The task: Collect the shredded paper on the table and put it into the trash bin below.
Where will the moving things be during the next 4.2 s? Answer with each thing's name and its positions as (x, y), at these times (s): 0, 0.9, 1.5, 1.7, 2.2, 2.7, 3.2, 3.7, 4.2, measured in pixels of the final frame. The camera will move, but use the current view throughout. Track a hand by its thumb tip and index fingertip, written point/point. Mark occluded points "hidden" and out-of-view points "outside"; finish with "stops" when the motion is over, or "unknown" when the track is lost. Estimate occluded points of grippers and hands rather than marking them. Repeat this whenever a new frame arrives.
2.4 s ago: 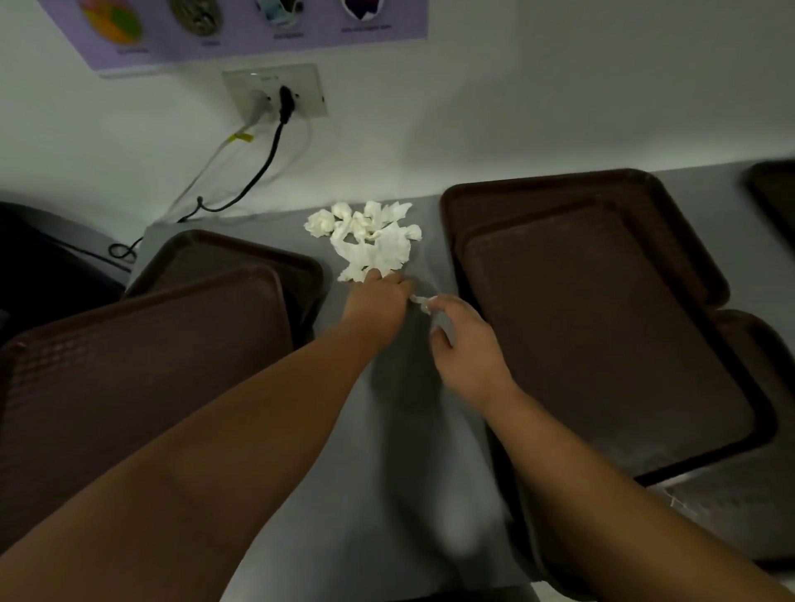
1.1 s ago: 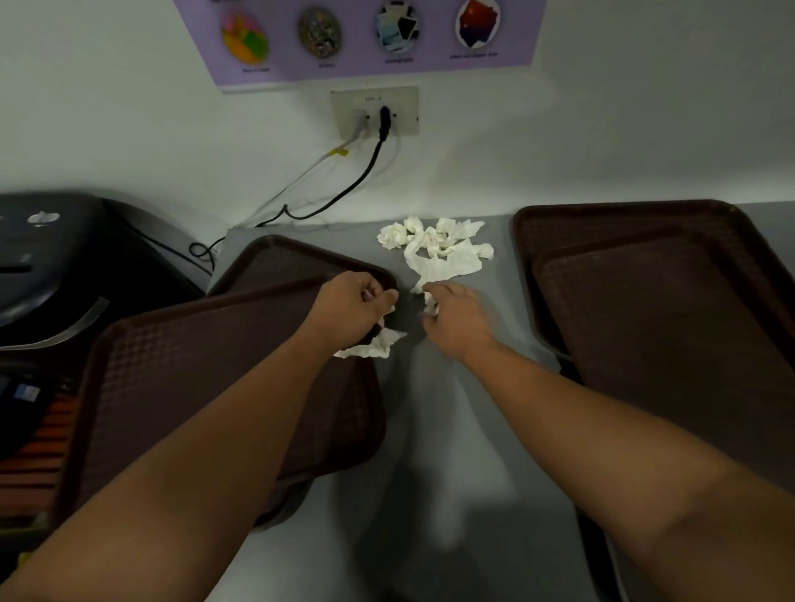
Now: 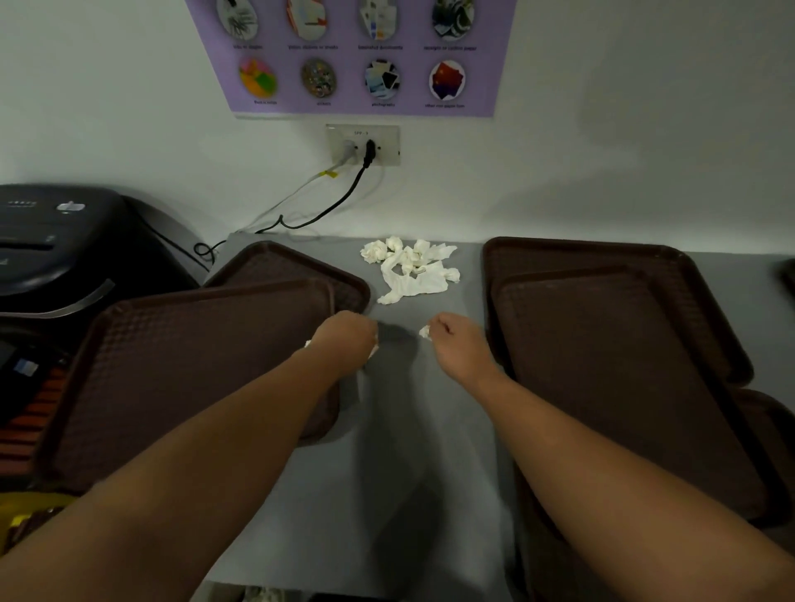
torn white paper strip: (371, 350) outside outside outside outside hidden hidden hidden hidden
thin twisted white paper strip: (425, 331) hidden hidden hidden hidden outside hidden hidden hidden
left hand: (371, 335)/(364, 340) (110, 591)/outside outside outside outside outside outside outside (184, 551)/(168, 529)
right hand: (436, 325)/(440, 346) (176, 572)/(234, 585) outside outside outside outside outside outside (250, 546)/(240, 495)

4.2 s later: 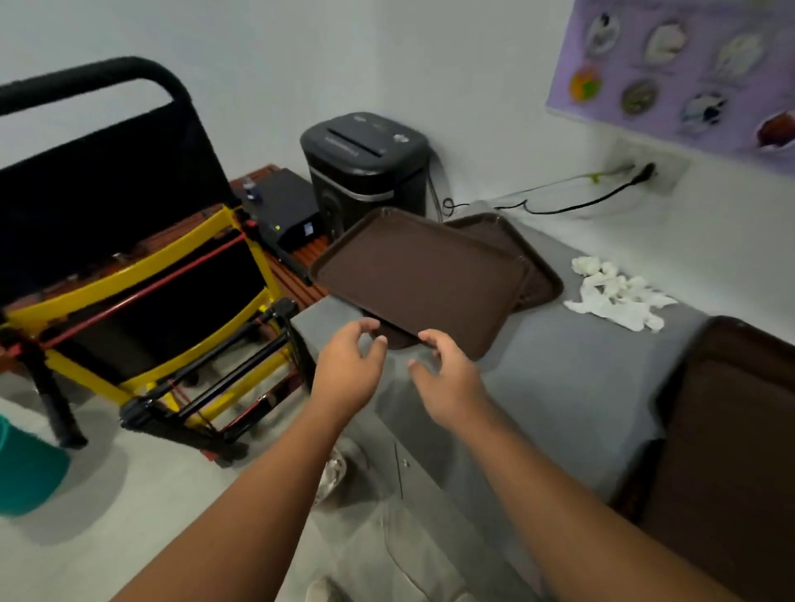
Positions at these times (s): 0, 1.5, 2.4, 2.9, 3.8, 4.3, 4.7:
wide white paper scrap: (617, 312) (627, 328) (569, 241) (531, 254) (542, 277) (437, 333) (299, 386)
bunch of white paper scraps: (624, 287) (624, 287) (606, 308) (614, 289) (589, 321) (478, 354) (355, 387)
left hand: (381, 333)/(376, 320) (594, 326)/(597, 325) (591, 215)/(574, 225) (562, 235)/(544, 242) (565, 255)/(548, 256) (422, 319)/(430, 312) (306, 380)/(312, 379)
right hand: (411, 358)/(419, 332) (616, 347)/(620, 336) (594, 320)/(606, 316) (612, 302)/(605, 308) (603, 299)/(591, 323) (476, 316)/(483, 348) (346, 343)/(356, 379)

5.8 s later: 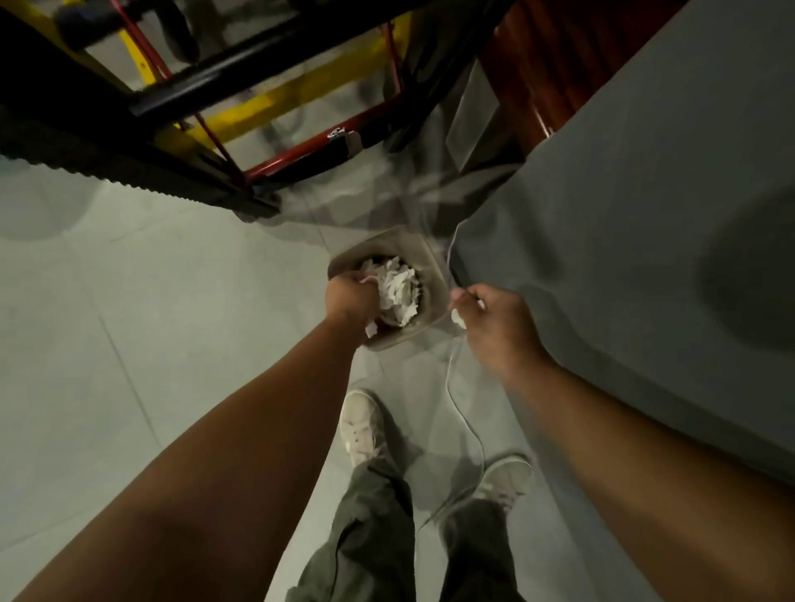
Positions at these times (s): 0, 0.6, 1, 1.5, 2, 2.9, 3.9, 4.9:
bunch of white paper scraps: (460, 317) (428, 287) hidden hidden hidden hidden hidden hidden
left hand: (370, 279)/(378, 278) (355, 270)/(359, 274) (324, 284)/(326, 286) (394, 276)/(392, 254) unknown
right hand: (454, 290)/(452, 312) (429, 286)/(418, 283) (404, 264)/(416, 252) (457, 280)/(464, 246) unknown

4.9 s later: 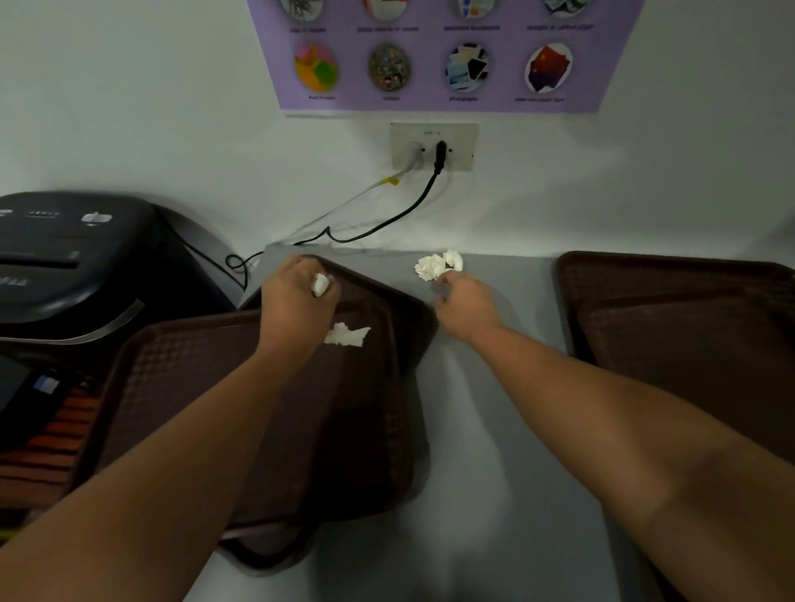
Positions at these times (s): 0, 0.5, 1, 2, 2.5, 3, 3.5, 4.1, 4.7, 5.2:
curled white paper strip: (337, 321) (302, 361) (340, 364) outside outside outside outside hidden hidden hidden
crumpled white paper wad: (431, 267) (420, 279) (447, 288) outside outside outside outside hidden hidden hidden
left hand: (326, 280)/(321, 294) (301, 316)/(291, 339) (333, 301)/(316, 327) outside outside outside outside outside outside (349, 559)/(326, 512)
right hand: (442, 298)/(440, 285) (430, 283)/(421, 273) (440, 282)/(446, 285) outside outside outside outside outside outside (429, 538)/(412, 497)

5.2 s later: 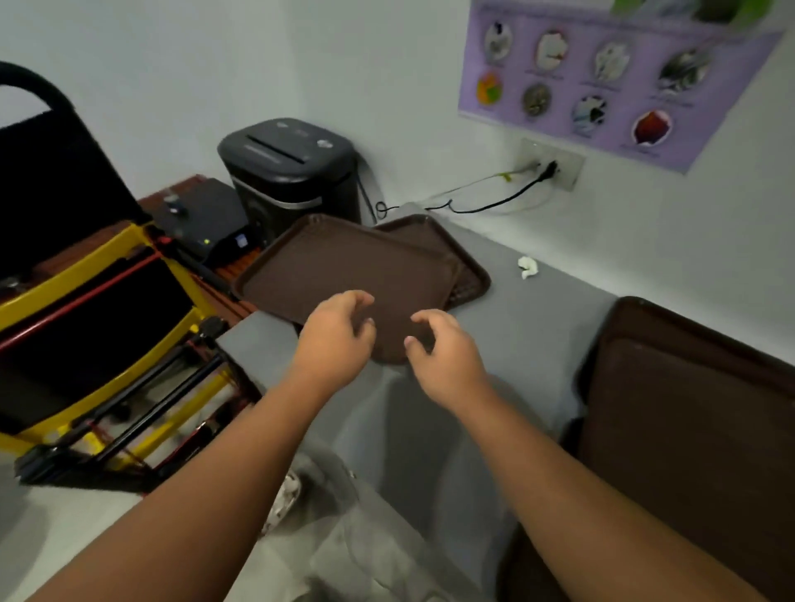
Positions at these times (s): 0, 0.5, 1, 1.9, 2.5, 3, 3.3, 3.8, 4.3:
left hand: (368, 318)/(369, 297) (488, 299)/(496, 280) (522, 273)/(533, 259) (506, 270)/(498, 283) (313, 289)/(299, 331) (186, 406)/(187, 425) (197, 457)/(201, 466) (226, 482)/(230, 481) (210, 472)/(212, 466)
right hand: (409, 341)/(412, 322) (519, 326)/(530, 316) (518, 308)/(532, 295) (506, 326)/(520, 304) (348, 334)/(353, 302) (190, 422)/(196, 393) (196, 447)/(202, 425) (238, 470)/(241, 450) (232, 468)/(235, 449)

